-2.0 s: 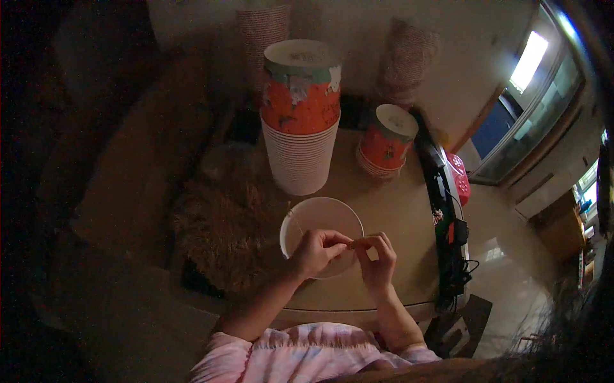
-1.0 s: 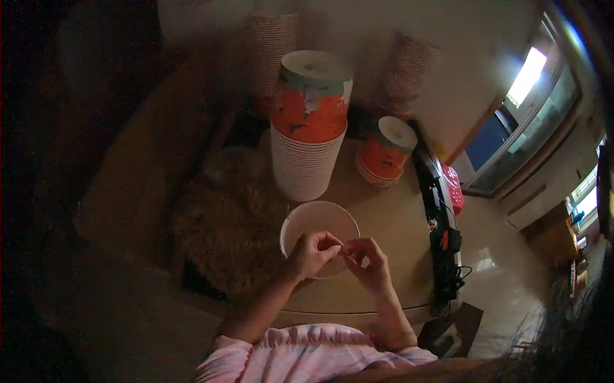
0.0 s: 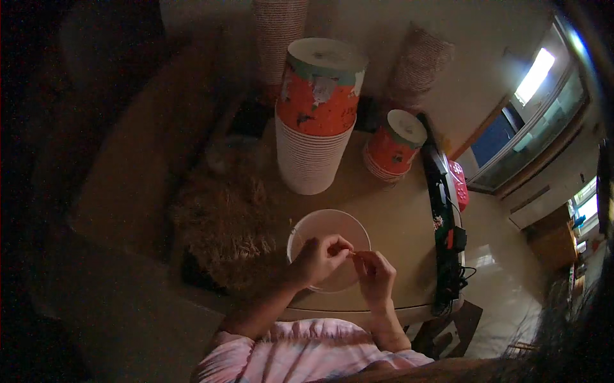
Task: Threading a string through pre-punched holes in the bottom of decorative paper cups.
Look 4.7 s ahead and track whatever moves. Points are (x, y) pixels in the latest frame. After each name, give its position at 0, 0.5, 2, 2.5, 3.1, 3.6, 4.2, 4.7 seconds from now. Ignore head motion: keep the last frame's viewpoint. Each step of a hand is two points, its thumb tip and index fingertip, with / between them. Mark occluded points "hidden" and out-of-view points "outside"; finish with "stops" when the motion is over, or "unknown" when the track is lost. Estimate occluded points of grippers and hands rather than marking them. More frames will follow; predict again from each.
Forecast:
orange and green paper cup: (329, 248) (327, 247) (327, 249) (327, 248) (324, 257) (344, 270) (340, 264) (333, 267)
tan twine string: (352, 253) (350, 253) (348, 255) (347, 255) (369, 249) (367, 240) (364, 245) (360, 246)
left hand: (347, 252)/(348, 249) (345, 254)/(347, 251) (343, 253)/(344, 251) (337, 251)/(338, 249) (365, 251)/(365, 247) (358, 243)/(357, 239) (343, 247)/(345, 246) (336, 238)/(338, 236)
right hand: (358, 259)/(359, 256) (356, 256)/(359, 256) (356, 263)/(356, 259) (357, 264)/(357, 262) (367, 256)/(369, 252) (372, 244)/(375, 242) (377, 251)/(381, 248) (359, 245)/(363, 232)

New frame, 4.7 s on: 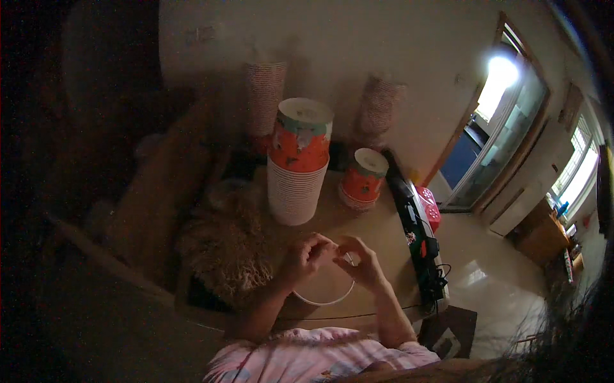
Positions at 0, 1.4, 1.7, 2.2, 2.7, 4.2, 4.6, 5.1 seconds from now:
orange and green paper cup: (323, 274) (370, 164) (373, 164) (367, 175) (362, 170) (366, 175) stops
orange and green paper cup: (301, 136) (301, 136) (301, 136) (301, 136) (301, 136) (330, 96) (340, 237) (335, 235)
left hand: (323, 248)/(325, 247) (302, 264)/(301, 257) (298, 265)/(297, 259) (296, 271)/(293, 265) (288, 232)/(285, 221) (283, 139)/(286, 140) (331, 280)/(332, 271) (364, 315)/(367, 308)
right hand: (342, 254)/(345, 244) (393, 174)/(392, 158) (395, 178)/(391, 161) (389, 183)/(387, 166) (372, 167)/(371, 148) (384, 120)/(375, 118) (386, 232)/(388, 225) (361, 260)/(362, 252)

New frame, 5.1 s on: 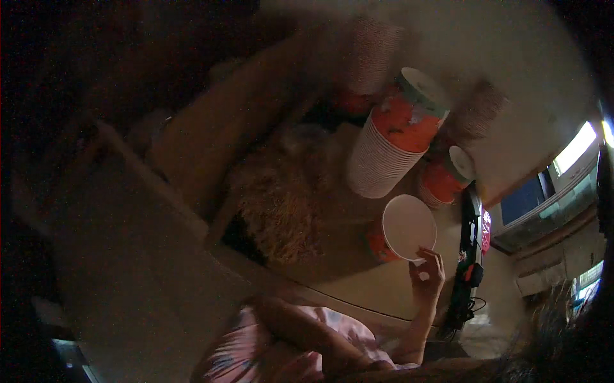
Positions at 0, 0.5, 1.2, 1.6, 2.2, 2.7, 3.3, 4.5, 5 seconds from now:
orange and green paper cup: (403, 231) (406, 233) (406, 233) (406, 233) (406, 233) (406, 233) (402, 232) (377, 228) (378, 231)
left hand: (394, 330)/(400, 322) (366, 337)/(375, 331) (286, 214)/(278, 200) (342, 269)/(344, 251) (354, 293)/(361, 283) (367, 286)/(365, 284) (424, 265)/(419, 259) (378, 260)/(389, 252) (378, 262)/(392, 252)
right hand: (415, 266)/(419, 258) (332, 260)/(331, 252) (345, 275)/(347, 269) (372, 290)/(374, 292) (365, 289)/(367, 289) (363, 292)/(372, 277) (424, 290)/(424, 291) (386, 262)/(383, 259) (386, 262)/(383, 260)

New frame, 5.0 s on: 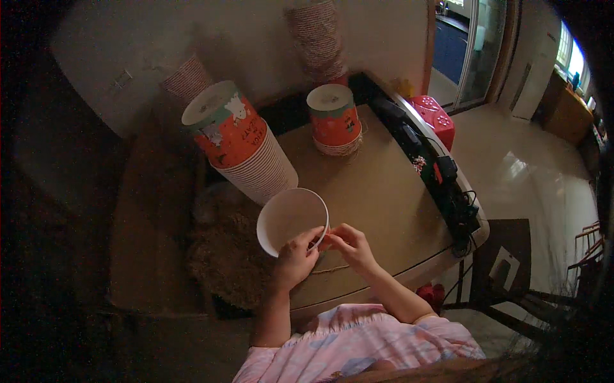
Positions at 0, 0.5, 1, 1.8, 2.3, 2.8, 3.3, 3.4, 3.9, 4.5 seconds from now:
orange and green paper cup: (293, 224) (296, 224) (298, 228) (313, 228) (322, 220) (328, 224) (318, 225) stops
tan twine string: (332, 269) (336, 268) (338, 266) (345, 227) (348, 203) (351, 205) (345, 207) (347, 207) (350, 204) (355, 204)
left hand: (316, 246)/(321, 229) (325, 244)/(326, 229) (328, 234)/(328, 230) (341, 222)/(340, 214) (346, 190)/(349, 197) (344, 199)/(348, 203) (343, 202)/(345, 212) (346, 201)/(346, 212) (352, 204)/(352, 209) (351, 201)/(353, 201)
right hand: (329, 237)/(329, 236) (333, 235)/(331, 236) (336, 234)/(335, 236) (345, 224)/(344, 218) (348, 204)/(348, 201) (354, 207)/(351, 203) (351, 206)/(349, 203) (352, 208)/(348, 205) (350, 214)/(348, 211) (359, 199)/(360, 203)

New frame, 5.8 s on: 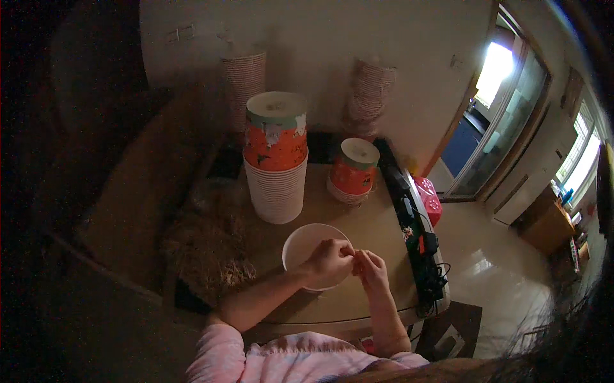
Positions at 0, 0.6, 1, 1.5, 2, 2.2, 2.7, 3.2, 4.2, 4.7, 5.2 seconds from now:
tan twine string: (353, 256) (351, 257) (350, 257) (347, 260) (333, 296) (338, 291) (331, 296) stops
left hand: (353, 258)/(351, 259) (350, 258)/(347, 255) (348, 257)/(346, 256) (348, 260)/(346, 258) (336, 257)/(333, 256) (333, 258)/(331, 257) (335, 260)/(336, 250) (332, 260)/(334, 248) (333, 263)/(334, 257) stops
right hand: (360, 253)/(354, 253) (356, 258)/(352, 258) (356, 258)/(351, 259) (356, 260)/(349, 259) (343, 264)/(344, 259) (342, 264)/(345, 261) (342, 262)/(344, 260) (339, 261)/(342, 259) (341, 261)/(345, 255) stops

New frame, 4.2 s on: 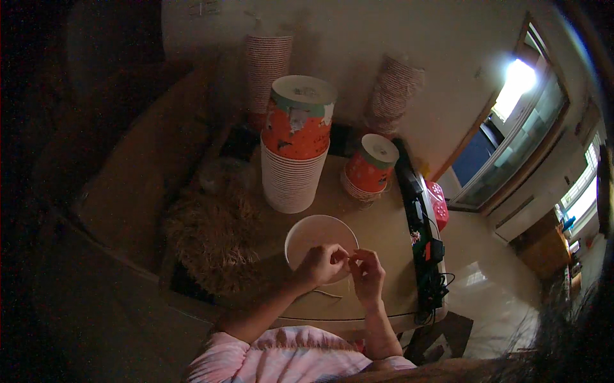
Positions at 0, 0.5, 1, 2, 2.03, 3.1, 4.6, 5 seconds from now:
tan twine string: (336, 295) (335, 295) (335, 294) (348, 263) stops
left hand: (343, 261)/(344, 254) (346, 261)/(346, 257) (346, 261)/(345, 252) (345, 261)/(346, 256) (344, 261)/(346, 257) (337, 259)/(339, 256) (339, 266)/(336, 264) (331, 258)/(329, 259)
right hand: (351, 260)/(356, 254) (351, 262)/(358, 252) (352, 262)/(359, 250) (352, 265)/(354, 262) (352, 265)/(354, 262) (352, 265)/(353, 264) (361, 265)/(363, 261) (354, 270)/(359, 267)

